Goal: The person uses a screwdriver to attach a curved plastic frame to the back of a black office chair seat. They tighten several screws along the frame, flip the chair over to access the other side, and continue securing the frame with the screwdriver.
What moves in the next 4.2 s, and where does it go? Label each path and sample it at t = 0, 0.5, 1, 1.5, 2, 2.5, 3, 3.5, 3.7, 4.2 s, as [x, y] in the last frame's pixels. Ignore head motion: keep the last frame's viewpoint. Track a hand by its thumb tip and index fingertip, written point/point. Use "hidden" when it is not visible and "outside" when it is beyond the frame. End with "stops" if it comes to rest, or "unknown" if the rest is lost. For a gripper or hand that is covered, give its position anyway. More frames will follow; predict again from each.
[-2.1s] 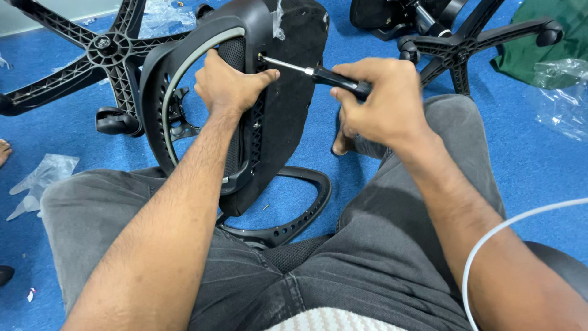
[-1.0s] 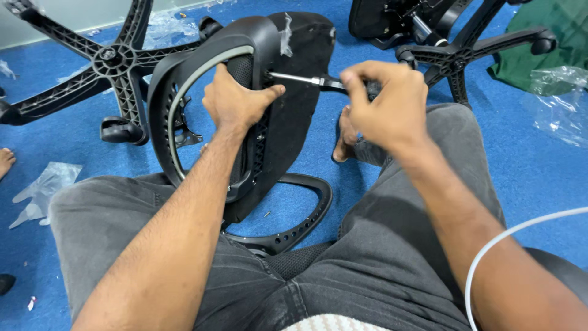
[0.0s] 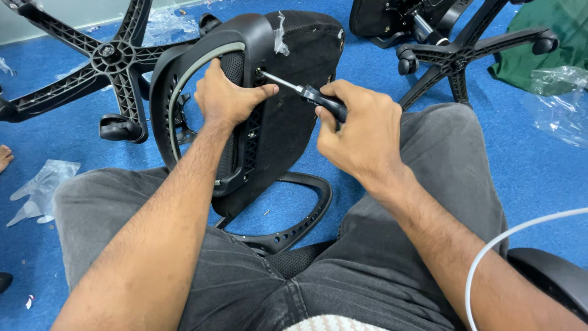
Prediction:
black-handled screwdriver: [312, 95] [317, 93] [308, 99] [313, 96] [307, 93] [304, 104] [304, 105] [304, 99] [303, 105] [301, 109]
left hand: [275, 91]/[234, 71] [274, 92]/[228, 67] [274, 92]/[228, 68] [275, 93]/[225, 62] [274, 89]/[225, 66] [272, 90]/[225, 66] [269, 91]/[228, 64] [270, 92]/[223, 61] [270, 90]/[220, 61] [268, 93]/[226, 66]
right hand: [323, 113]/[329, 108] [333, 109]/[335, 97] [319, 118]/[330, 99] [321, 109]/[328, 87] [323, 104]/[324, 88] [312, 110]/[313, 122] [315, 106]/[317, 115] [312, 100]/[312, 117] [311, 111]/[312, 118] [310, 114]/[306, 125]

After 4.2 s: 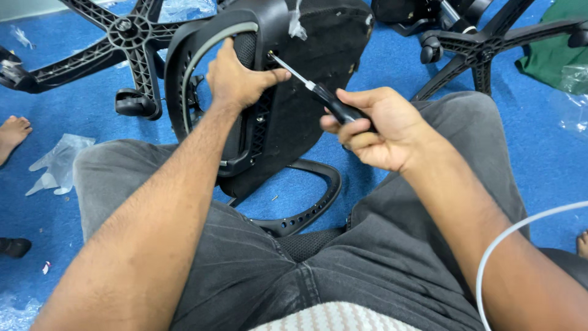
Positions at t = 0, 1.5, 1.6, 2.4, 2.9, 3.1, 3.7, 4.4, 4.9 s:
right hand: [331, 99]/[325, 111] [327, 100]/[333, 100] [330, 98]/[334, 101] [320, 102]/[320, 111] [325, 102]/[325, 112] [326, 101]/[322, 114] [334, 87]/[321, 110] [330, 109]/[333, 107] [326, 102]/[325, 105]

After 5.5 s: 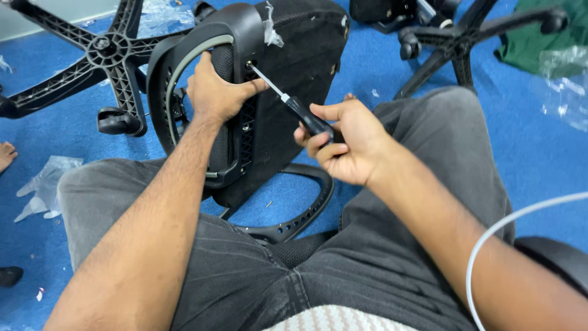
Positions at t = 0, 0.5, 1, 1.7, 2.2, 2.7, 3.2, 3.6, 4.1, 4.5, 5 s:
black-handled screwdriver: [294, 105] [290, 102] [296, 93] [295, 97] [288, 104] [286, 106] [287, 104] [291, 95] [285, 109] [292, 101] [289, 105]
right hand: [307, 114]/[308, 119] [300, 109]/[298, 119] [306, 104]/[309, 101] [306, 113]/[308, 107] [296, 108]/[299, 118] [298, 104]/[290, 124] [293, 99]/[281, 120] [301, 100]/[305, 107] [298, 102]/[284, 128] [300, 108]/[308, 126] [292, 118]/[289, 116]

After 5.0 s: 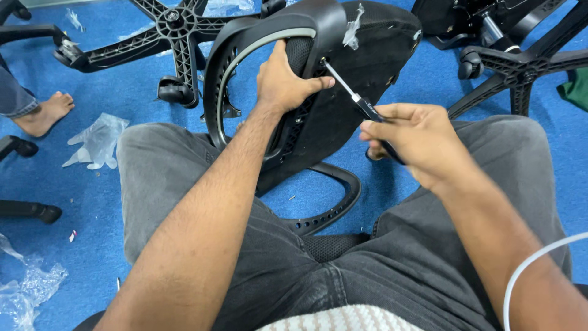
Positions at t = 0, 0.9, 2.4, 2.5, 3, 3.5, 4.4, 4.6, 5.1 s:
right hand: [365, 120]/[361, 117] [375, 110]/[373, 123] [371, 104]/[357, 123] [358, 120]/[358, 127] [369, 106]/[353, 121] [372, 105]/[364, 124] [366, 112]/[362, 122] [367, 119]/[368, 130] [367, 114]/[360, 129]

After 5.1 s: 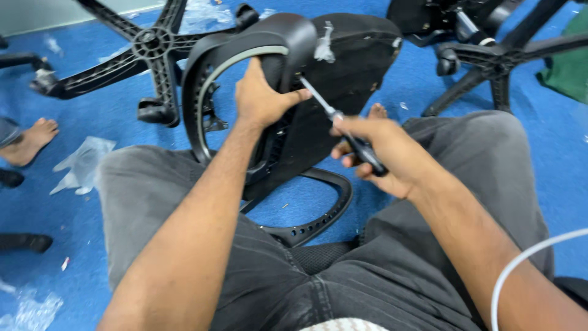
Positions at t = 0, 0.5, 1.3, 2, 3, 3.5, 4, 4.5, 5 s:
black-handled screwdriver: [337, 120] [337, 116] [341, 113] [347, 104] [332, 110] [342, 103] [330, 111] [334, 110] [335, 113]
black office chair seat with armrest: [310, 109] [311, 105] [310, 105] [312, 100] [317, 93] [313, 94] [311, 94] [315, 95] [309, 101]
left hand: [307, 93]/[264, 51] [305, 93]/[265, 48] [304, 93]/[268, 54] [302, 89]/[264, 49] [309, 83]/[269, 45] stops
right hand: [343, 122]/[338, 136] [342, 120]/[340, 133] [338, 120]/[339, 130] [354, 120]/[348, 111] [340, 105]/[325, 124] [349, 108]/[349, 123] [334, 110]/[334, 117] [342, 111]/[337, 127] [337, 110]/[338, 126]

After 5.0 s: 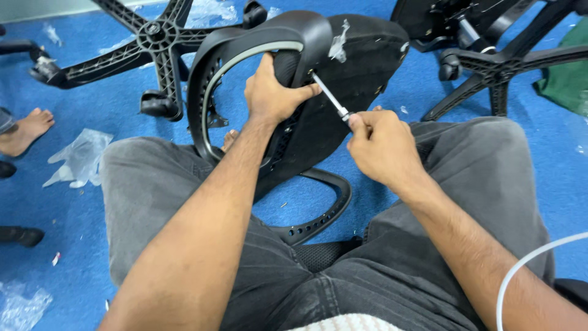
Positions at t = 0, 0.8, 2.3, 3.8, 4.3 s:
black-handled screwdriver: [348, 119] [346, 124] [383, 137] [335, 184] [326, 180]
black office chair seat with armrest: [318, 104] [312, 109] [299, 88] [251, 121] [251, 121]
curved black plastic armrest frame: [305, 207] [305, 207] [305, 207] [280, 197] [262, 203]
left hand: [318, 89]/[282, 56] [314, 93]/[282, 50] [285, 113]/[248, 76] [319, 191]/[309, 193] [297, 203]/[292, 200]
right hand: [351, 116]/[351, 132] [345, 130]/[339, 142] [371, 139]/[398, 107] [324, 185]/[332, 192] [317, 184]/[316, 187]

